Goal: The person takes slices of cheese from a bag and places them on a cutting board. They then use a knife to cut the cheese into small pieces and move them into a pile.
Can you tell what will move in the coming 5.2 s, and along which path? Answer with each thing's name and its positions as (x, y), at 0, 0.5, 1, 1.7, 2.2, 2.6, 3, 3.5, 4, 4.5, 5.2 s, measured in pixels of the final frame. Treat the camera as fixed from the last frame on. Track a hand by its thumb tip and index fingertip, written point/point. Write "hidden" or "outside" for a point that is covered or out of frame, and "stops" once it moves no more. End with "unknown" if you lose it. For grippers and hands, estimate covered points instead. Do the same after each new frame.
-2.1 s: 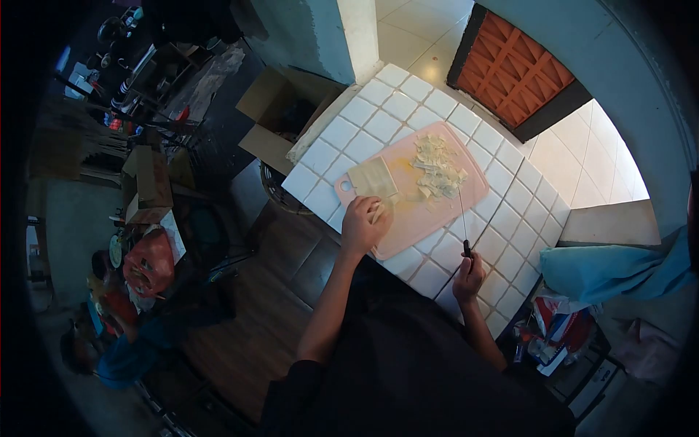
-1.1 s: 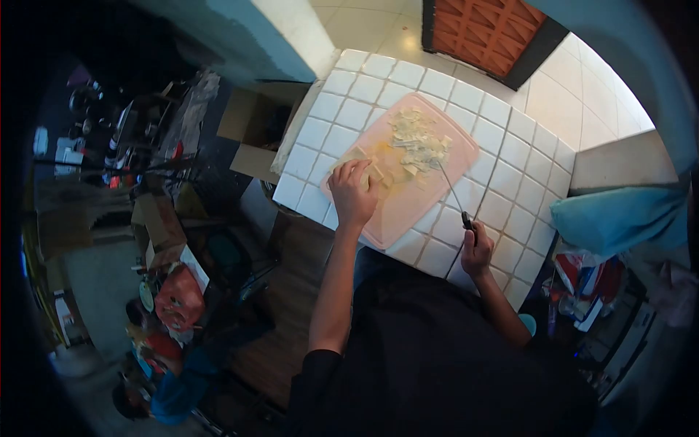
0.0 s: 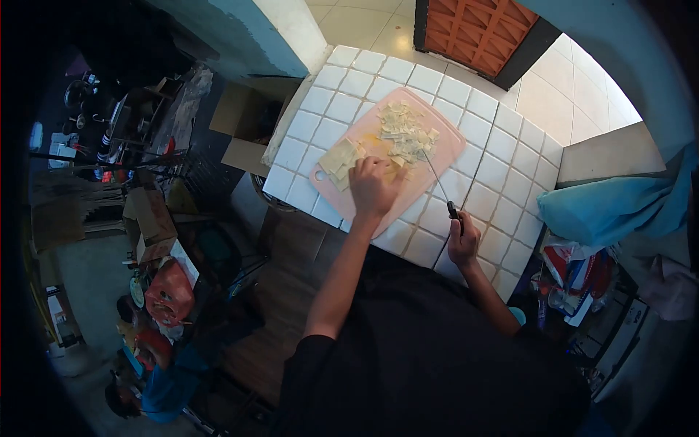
black-handled kitchen knife: (442, 189) (444, 189) (424, 191) (403, 210) (397, 209) (404, 209) (395, 217) (400, 220) (393, 224) stops
small strip of sliced cheese: hidden hidden (365, 186) (373, 193) (370, 191) (370, 191) (365, 202) (365, 201) (361, 206) (360, 208) (360, 212)
left hand: (399, 171)/(389, 165) (388, 182)/(386, 184) (370, 200)/(365, 187) (382, 202)/(376, 196) (382, 202)/(378, 198) (381, 204)/(374, 196) (376, 209)/(369, 203) (375, 210)/(368, 203) (371, 215)/(361, 210) (368, 216)/(362, 211) (364, 216)/(357, 213)
right hand: (452, 218)/(452, 215) (453, 218)/(452, 216) (442, 214)/(443, 213) (423, 230)/(428, 232) (417, 229)/(427, 233) (423, 229)/(431, 233) (416, 236)/(424, 239) (419, 238)/(427, 242) (414, 241)/(423, 244) stops

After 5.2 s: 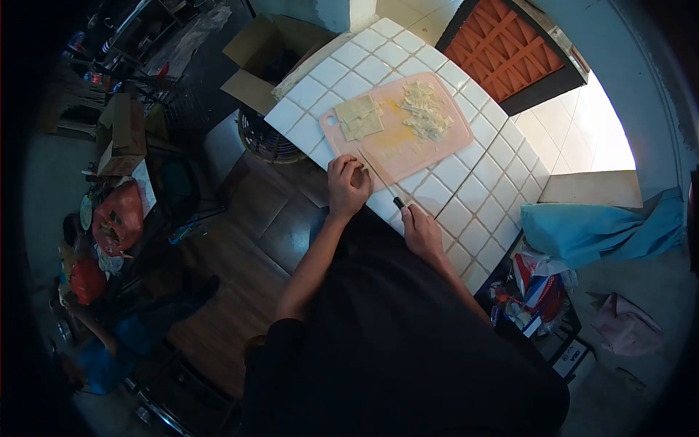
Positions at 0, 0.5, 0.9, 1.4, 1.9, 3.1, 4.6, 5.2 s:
black-handled kitchen knife: (387, 187) (388, 193) (415, 171) (380, 193) (399, 178) (401, 176) (396, 184) (390, 184)
small strip of sliced cheese: (345, 132) (345, 132) (345, 132) (345, 132) (355, 134) (376, 156) (369, 159) (367, 161)
left hand: (366, 172)/(361, 166) (364, 172)/(360, 166) (374, 165)/(371, 161) (329, 144)/(327, 138) (365, 135)/(359, 129) (384, 164)/(381, 158) (375, 168)/(371, 161) (372, 173)/(367, 168)
right hand: (404, 209)/(408, 216) (405, 214)/(411, 219) (427, 193)/(429, 204) (407, 210)/(411, 217) (423, 200)/(426, 210) (420, 198)/(424, 208) (410, 204)/(415, 212) (404, 206)/(410, 210)

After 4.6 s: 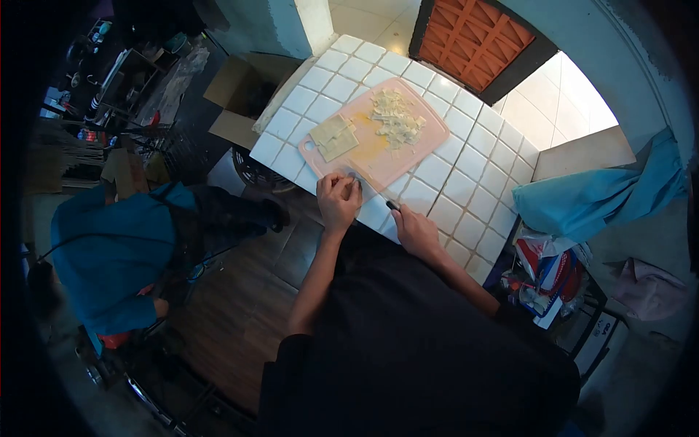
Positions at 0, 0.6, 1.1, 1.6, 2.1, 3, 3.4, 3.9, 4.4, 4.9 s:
black-handled kitchen knife: (378, 193) (372, 195) (380, 191) (368, 199) (384, 194) (421, 175) (423, 174) (383, 192) (395, 176) (406, 160)
small strip of sliced cheese: (349, 175) (347, 177) (350, 183) (345, 183) (361, 171) (361, 169) (379, 160) (380, 160) hidden hidden
small strip of sliced cheese: hidden hidden hidden hidden (318, 137) (318, 137) (318, 137) (327, 137) (329, 132) (354, 173)
left hand: (356, 183)/(350, 177) (353, 187)/(348, 184) (353, 186)/(347, 182) (350, 189)/(345, 186) (347, 187)/(341, 182) (353, 178)/(350, 177) (374, 164)/(374, 157) (327, 136)/(321, 131) (331, 134)/(326, 132) (356, 171)/(353, 168)
right hand: (394, 210)/(402, 217) (389, 213)/(397, 217) (397, 209)/(405, 215) (386, 214)/(395, 219) (399, 212)/(409, 216) (426, 209)/(425, 200) (427, 208)/(427, 199) (411, 211)/(414, 211) (419, 197)/(422, 200) (425, 189)/(420, 195)

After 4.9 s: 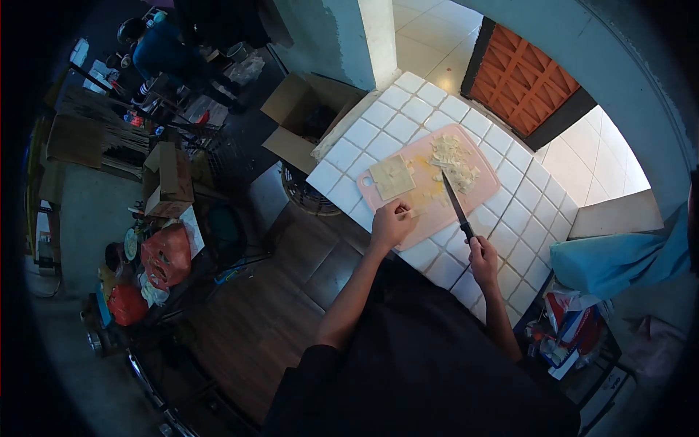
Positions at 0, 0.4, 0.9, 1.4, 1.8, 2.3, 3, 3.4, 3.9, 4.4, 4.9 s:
black-handled kitchen knife: (458, 209) (450, 219) (444, 224) (442, 224) (439, 226) (435, 233) (430, 227) (435, 230) (429, 231) (431, 235) (432, 229)
right hand: (472, 239)/(466, 243) (454, 257)/(457, 250) (456, 251)/(456, 251) (452, 257)/(454, 245) (453, 259)/(450, 233) (450, 264)/(444, 239) (450, 261)/(436, 229) (451, 265)/(444, 239) (447, 266)/(438, 239) (449, 267)/(441, 242) (448, 261)/(440, 235)

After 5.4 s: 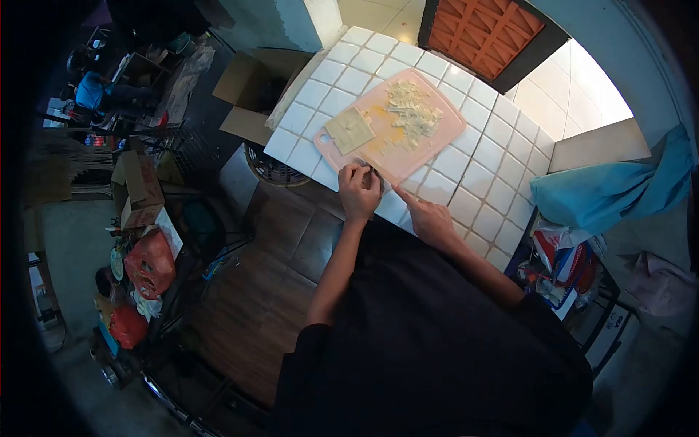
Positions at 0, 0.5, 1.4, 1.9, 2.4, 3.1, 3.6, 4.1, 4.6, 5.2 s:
black-handled kitchen knife: (388, 181) (394, 183) (388, 188) (385, 187) (381, 190) (411, 172) (400, 178) (405, 171) (416, 164) (419, 163)
small strip of sliced cheese: (369, 167) (367, 171) (356, 171) (358, 176) (356, 175) hidden hidden hidden hidden hidden
small strip of sliced cheese: hidden hidden hidden hidden hidden hidden (345, 129) (348, 132) (365, 163) (367, 164)
left hand: (373, 174)/(369, 169) (370, 177)/(365, 171) (366, 179)/(362, 176) (365, 180)/(357, 177) (364, 183)/(358, 178) (367, 175)/(364, 168) (347, 132)/(343, 125) (355, 136)/(347, 135) (367, 162)/(362, 162) (371, 160)/(364, 162)
right hand: (415, 213)/(398, 185) (417, 212)/(406, 186) (413, 214)/(399, 191) (410, 216)/(397, 193) (404, 216)/(390, 192) (423, 201)/(419, 174) (419, 207)/(409, 182) (425, 201)/(417, 175) (432, 199)/(427, 171) (432, 195)/(430, 167)

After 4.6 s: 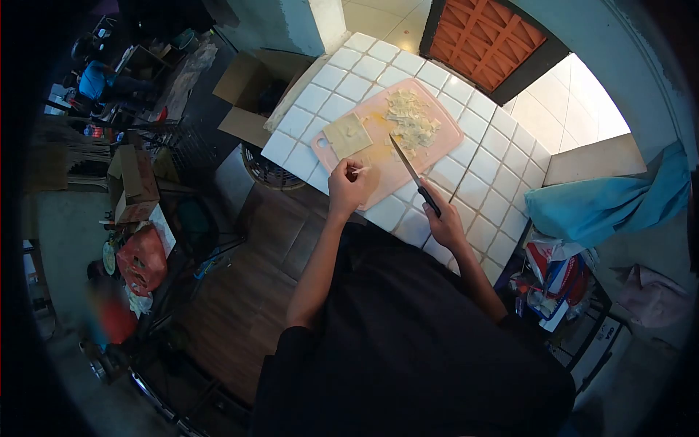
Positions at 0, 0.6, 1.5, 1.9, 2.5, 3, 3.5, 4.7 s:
black-handled kitchen knife: (413, 174) (416, 172) (393, 186) (391, 187) (391, 189) (382, 186) (394, 187) (391, 187)
right hand: (427, 208)/(423, 181) (427, 205)/(426, 177) (410, 216)/(403, 191) (410, 219)/(399, 190) (410, 218)/(403, 191) (404, 216)/(392, 189) (411, 218)/(406, 191) (406, 219)/(399, 192)

